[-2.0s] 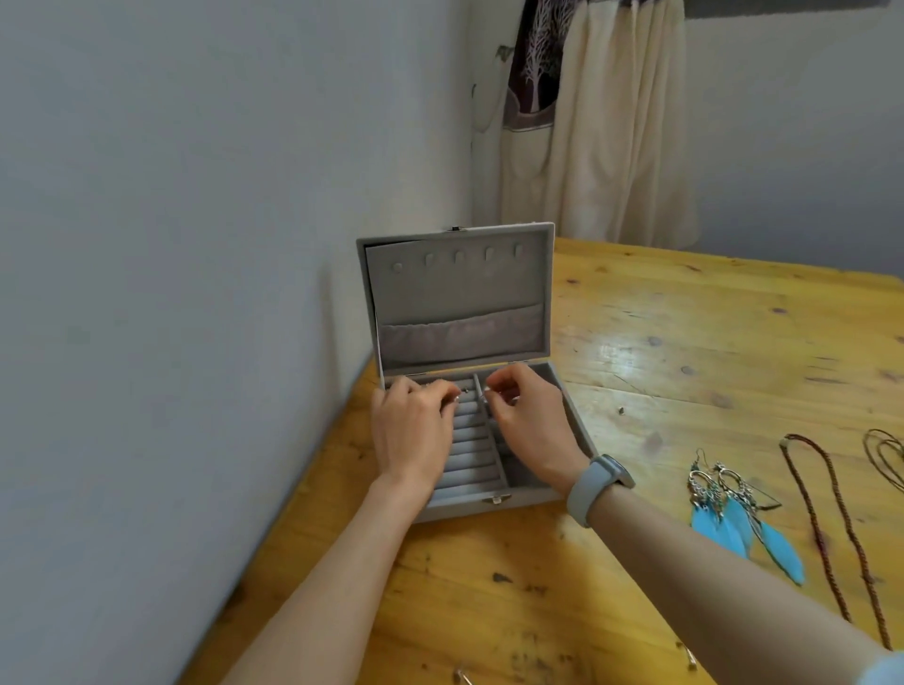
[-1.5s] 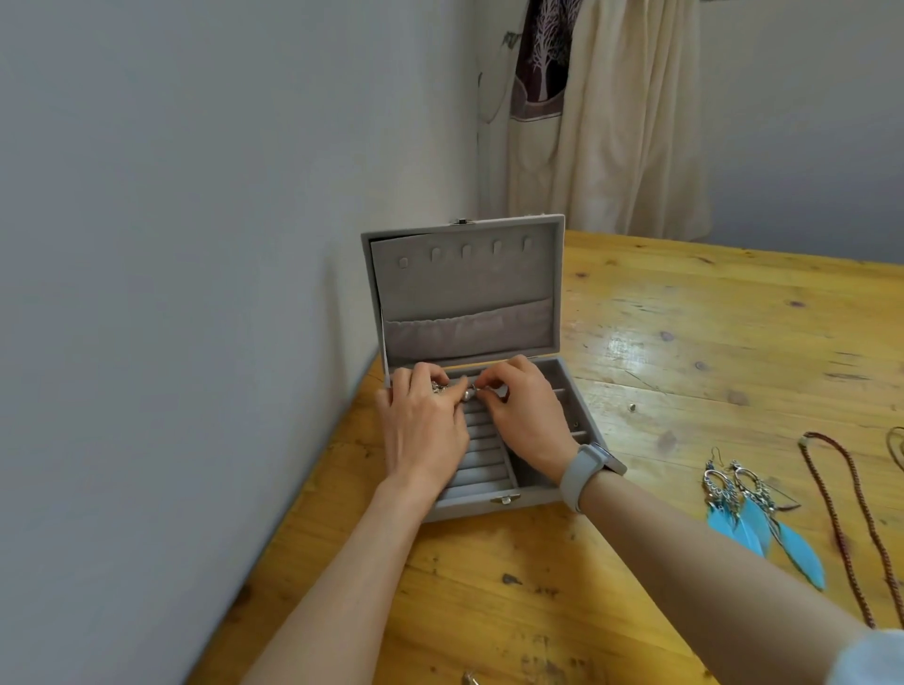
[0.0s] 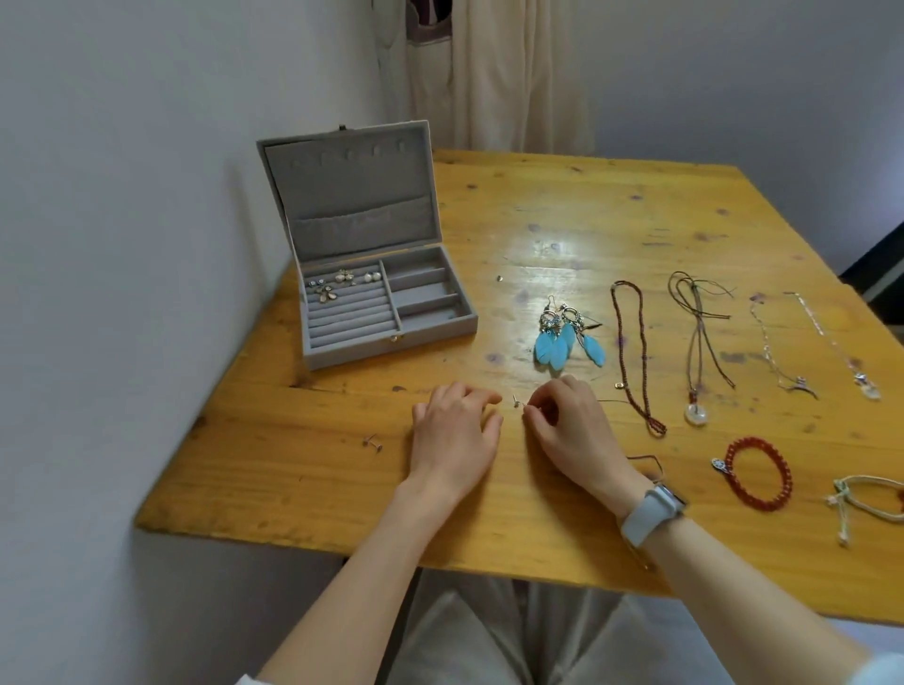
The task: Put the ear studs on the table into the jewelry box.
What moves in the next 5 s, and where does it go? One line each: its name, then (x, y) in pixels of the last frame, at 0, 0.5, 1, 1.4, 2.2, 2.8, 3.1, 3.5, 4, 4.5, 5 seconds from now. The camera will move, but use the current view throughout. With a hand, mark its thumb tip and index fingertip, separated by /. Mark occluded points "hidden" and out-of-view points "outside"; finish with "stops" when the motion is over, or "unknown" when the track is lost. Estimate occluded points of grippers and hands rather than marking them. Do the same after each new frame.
small silver ear stud: (514, 404) (422, 355) (336, 309) (327, 302) (318, 306) stops
small silver ear stud: (520, 405) (483, 359) (449, 315) (376, 287) (326, 303) stops
thin long-post ear stud: (377, 446) (377, 446) (377, 446) (377, 446) (377, 446) (377, 446) (377, 446) (377, 446) (377, 439) (409, 349) (367, 286)
left hand: (499, 401)/(500, 378) (496, 375)/(498, 371) (327, 304)/(333, 300) (318, 294)/(321, 291) (312, 314)/(310, 303) (311, 315)/(308, 304) (310, 312)/(307, 302) (312, 366)/(318, 351) (358, 438)/(363, 421) (349, 404)/(354, 400) (331, 298)/(335, 292)
right hand: (525, 404)/(527, 401) (534, 384)/(533, 386) (457, 310)/(451, 311) (381, 281)/(376, 282) (329, 290)/(328, 289) (338, 292)/(324, 290) (338, 297)/(322, 292) (366, 341)/(353, 337) (377, 433)/(379, 427) (414, 350)/(409, 348) (371, 282)/(367, 279)

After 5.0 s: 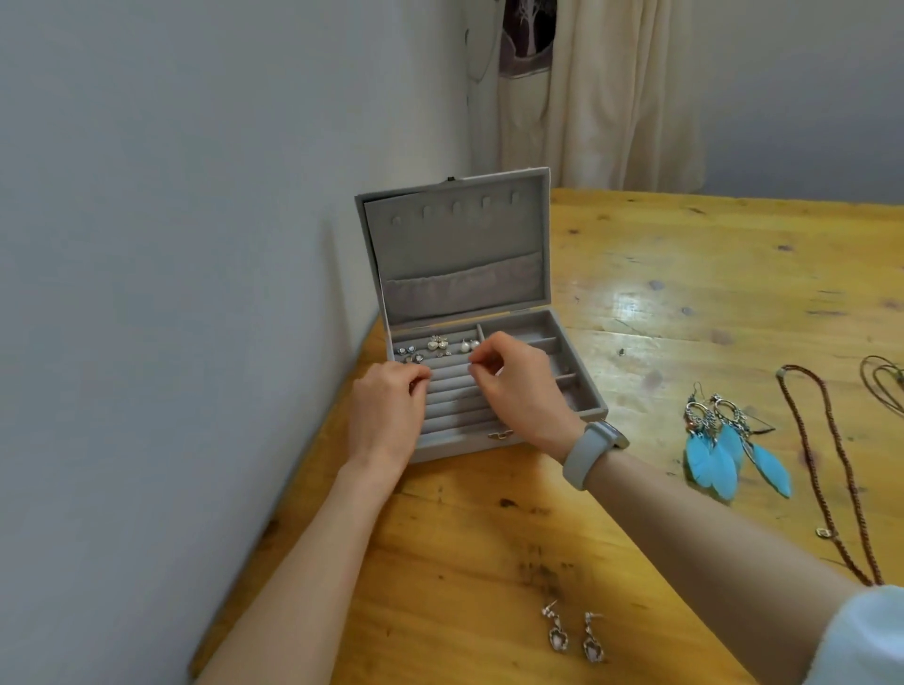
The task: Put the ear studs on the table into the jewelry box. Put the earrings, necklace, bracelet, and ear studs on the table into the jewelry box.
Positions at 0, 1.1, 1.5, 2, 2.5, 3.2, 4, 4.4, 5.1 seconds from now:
blue feather earring: (705, 448) (705, 448) (705, 448) (705, 448) (705, 448) (756, 368) (865, 388) (851, 353) (498, 274)
blue feather earring: (747, 445) (747, 445) (747, 445) (747, 445) (747, 445) (747, 445) (739, 454) (679, 346) hidden
thin long-post ear stud: (469, 363) (441, 373) (439, 377) (521, 420) stops
left hand: (425, 375)/(429, 365) (426, 399)/(416, 372) (423, 396)/(417, 376) (408, 394)/(415, 374) (574, 395)/(579, 362) (695, 457)/(677, 423) (720, 392)/(721, 394) (655, 307)/(665, 313) (370, 215)/(356, 216)
right hand: (474, 359)/(468, 354) (447, 365)/(439, 358) (453, 366)/(441, 364) (466, 363)/(458, 355) (695, 395)/(672, 380) (778, 317)/(772, 318) (882, 353)/(882, 333) (834, 295)/(820, 295) (511, 227)/(501, 209)

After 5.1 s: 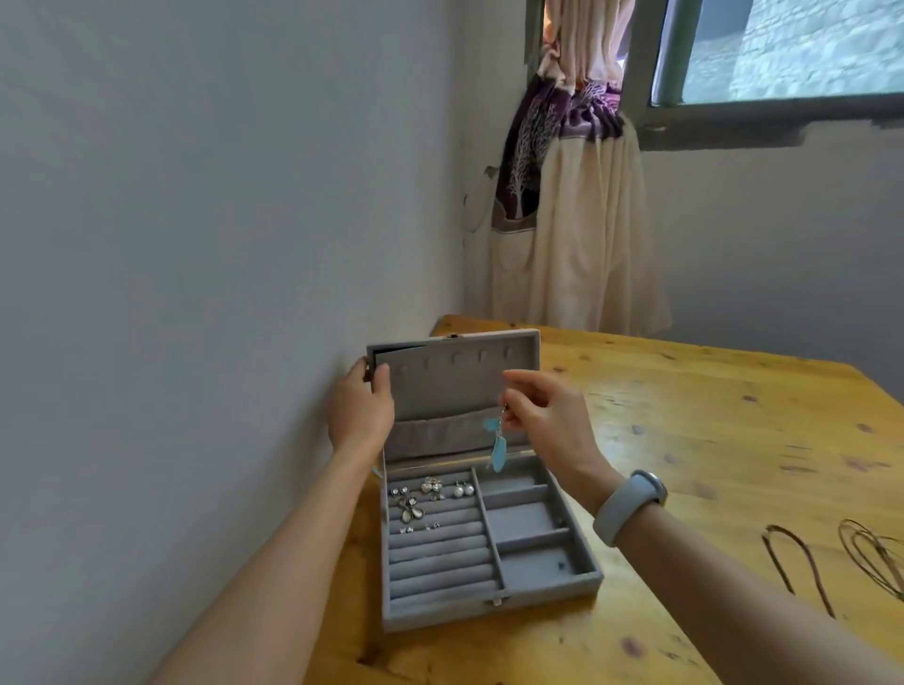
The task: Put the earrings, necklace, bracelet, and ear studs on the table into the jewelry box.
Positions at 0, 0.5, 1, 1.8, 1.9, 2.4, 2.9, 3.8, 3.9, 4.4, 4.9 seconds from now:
gray jewelry box: (472, 476) (544, 519) stops
blue feather earring: (497, 436) (530, 471) (489, 451) (478, 475) (483, 434) (493, 464) stops
blue feather earring: hidden hidden hidden (415, 440) (419, 437) (402, 447) (448, 534) (483, 543) (482, 539) (487, 537) (534, 451)
left hand: (378, 364)/(364, 360) (434, 391)/(439, 403) (446, 399)/(447, 393) (441, 424)/(438, 394) (450, 416)/(439, 390) (412, 437)/(408, 385) (455, 490)/(455, 476) (494, 484)/(499, 473) (498, 485)/(502, 477) (504, 488)/(511, 477) (475, 401)/(427, 352)
right hand: (508, 390)/(500, 374) (526, 410)/(516, 407) (494, 393)/(491, 388) (479, 422)/(473, 404) (477, 422)/(475, 409) (496, 440)/(487, 429) (495, 508)/(487, 499) (514, 496)/(516, 487) (511, 497)/(507, 485) (526, 488)/(530, 492) (568, 394)/(542, 395)

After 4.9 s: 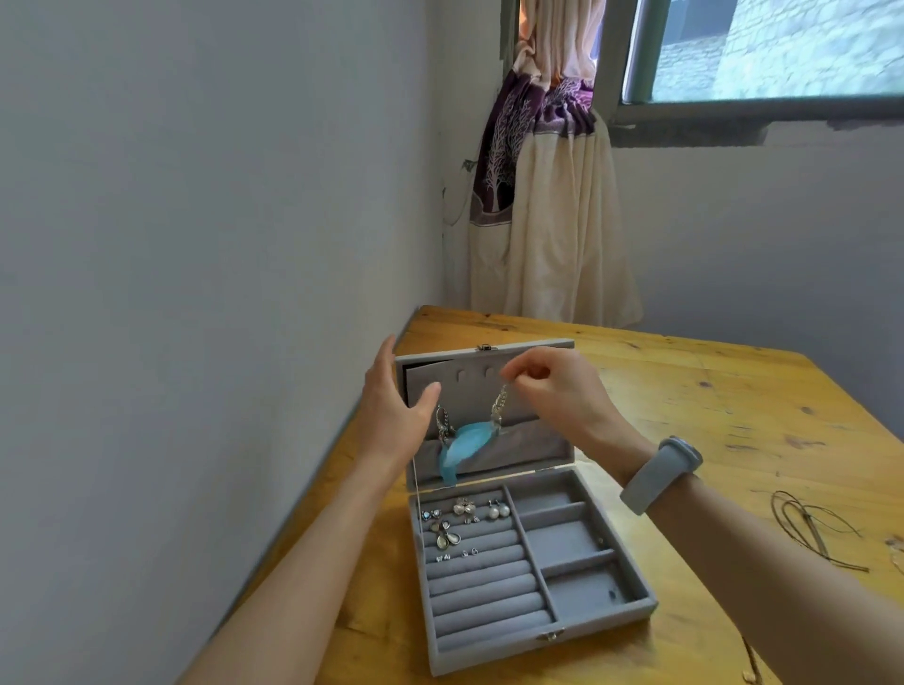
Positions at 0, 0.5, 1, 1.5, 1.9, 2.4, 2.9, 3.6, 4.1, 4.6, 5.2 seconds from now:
blue feather earring: (446, 439) (446, 439) (446, 439) (438, 450) (446, 428) (460, 426) (456, 423) (436, 428) stops
blue feather earring: (486, 422) (520, 403) (487, 432) (480, 488) (503, 474) (530, 456) (514, 432) (493, 401) (468, 425) (447, 430) (442, 433)
left hand: (436, 379)/(392, 333) (428, 421)/(416, 395) (418, 470)/(430, 440) (411, 467)/(417, 457) (432, 473)/(432, 449) (430, 472)/(432, 452) (427, 485)/(437, 460) (429, 499)/(438, 460) (433, 503)/(443, 460) (435, 491)/(450, 442) (434, 495)/(450, 449)
right hand: (519, 370)/(495, 371) (537, 357)/(528, 363) (493, 395)/(489, 405) (452, 427)/(448, 436) (486, 422)/(466, 414) (502, 396)/(490, 395) (493, 429)/(486, 427) (506, 351)/(499, 355) (473, 382)/(467, 383) (445, 379)/(440, 375) (442, 402)/(435, 386)

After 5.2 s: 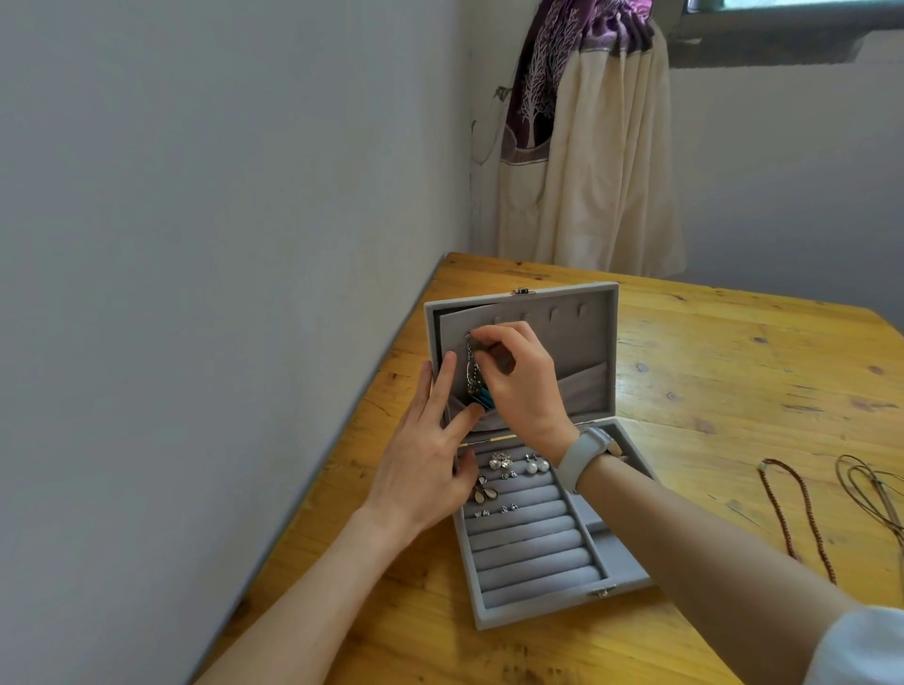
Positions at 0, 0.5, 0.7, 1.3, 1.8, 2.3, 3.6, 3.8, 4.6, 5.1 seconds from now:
brown beaded necklace: (797, 523) (797, 523) (797, 523) (837, 606) outside (757, 326) (506, 347) (506, 351) (498, 355) (497, 345)
left hand: (470, 449)/(488, 402) (460, 440)/(474, 400) (477, 434)/(481, 389) (733, 529)/(698, 492) (739, 477)/(737, 429) (583, 318)/(586, 282) (492, 437)/(495, 407) (491, 443)/(491, 405) (487, 451)/(492, 403) (553, 455)/(562, 405)
right hand: (480, 351)/(473, 334) (500, 401)/(490, 392) (553, 414)/(536, 398) (788, 470)/(771, 458) (869, 381)/(852, 384) (752, 158)/(751, 159) (497, 307)/(496, 311) (498, 302)/(500, 309) (522, 353)/(496, 330) (667, 428)/(630, 408)

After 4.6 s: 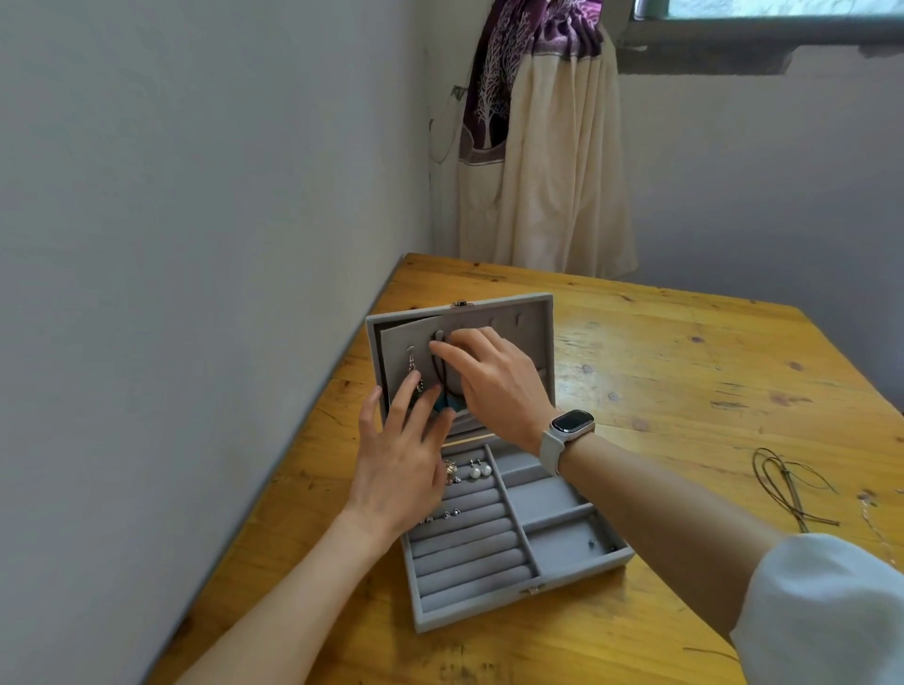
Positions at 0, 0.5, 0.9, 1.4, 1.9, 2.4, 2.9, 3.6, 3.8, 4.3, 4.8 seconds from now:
cord necklace with white pendant: (791, 489) (791, 489) (791, 489) (872, 574) outside (547, 278) (480, 309) (473, 361) stops
left hand: (433, 459)/(438, 412) (494, 462)/(502, 413) (743, 505)/(739, 455) (740, 522)/(714, 469) (647, 416)/(645, 394) (462, 448)/(461, 393) (468, 439)/(468, 430) (461, 429)/(463, 418) (463, 439)/(460, 423) (444, 436)/(447, 398) (436, 433)/(454, 402)
right hand: (463, 365)/(439, 342) (598, 432)/(566, 414) (815, 474)/(801, 455) (795, 458)/(785, 459) (786, 305)/(795, 308) (558, 195)/(554, 189) (506, 228)/(499, 223) (479, 316)/(475, 316) (479, 320)/(477, 321) (493, 384)/(486, 355) (487, 375)/(482, 379)

